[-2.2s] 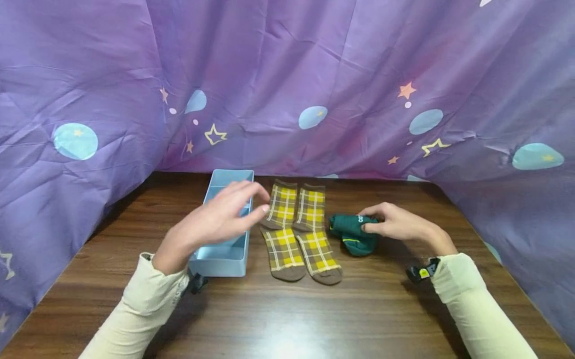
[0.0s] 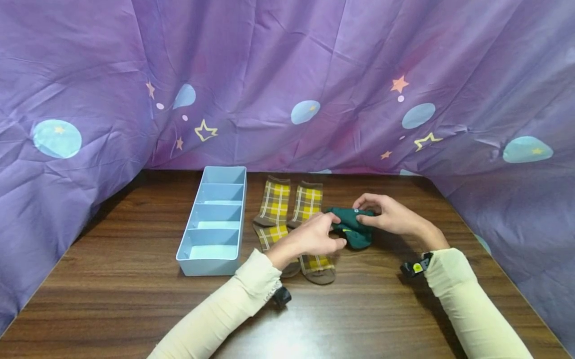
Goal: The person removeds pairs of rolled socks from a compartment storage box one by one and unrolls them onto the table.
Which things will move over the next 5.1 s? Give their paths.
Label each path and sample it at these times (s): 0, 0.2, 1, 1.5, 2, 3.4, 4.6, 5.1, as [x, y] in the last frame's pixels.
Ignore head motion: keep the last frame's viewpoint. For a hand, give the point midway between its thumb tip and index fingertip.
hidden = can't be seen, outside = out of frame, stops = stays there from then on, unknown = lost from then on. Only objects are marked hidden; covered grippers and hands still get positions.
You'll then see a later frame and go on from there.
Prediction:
dark green sock with yellow marks: [356, 229] [356, 230] [359, 240] [361, 240] [361, 240] [364, 247] [368, 247] [369, 249]
left hand: [349, 229] [349, 229] [358, 256] [356, 261] [357, 264] [355, 270] [360, 255] [355, 257]

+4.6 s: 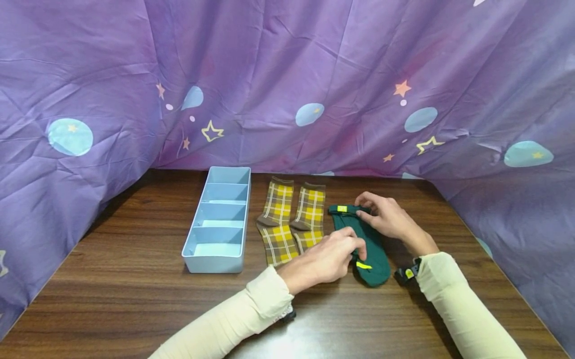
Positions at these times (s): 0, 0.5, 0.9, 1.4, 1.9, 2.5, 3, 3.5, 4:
dark green sock with yellow marks: [370, 248] [370, 250] [371, 249] [370, 249] [368, 248] [372, 248] [380, 242] [391, 238] [390, 237]
dark green sock with yellow marks: [341, 223] [343, 226] [343, 226] [343, 228] [344, 229] [346, 230] [353, 234] stops
left hand: [362, 255] [357, 257] [361, 255] [366, 259] [359, 260] [361, 264] stops
right hand: [363, 208] [364, 213] [364, 209] [372, 204] [368, 215] [373, 214] [384, 211] [396, 209] [388, 209]

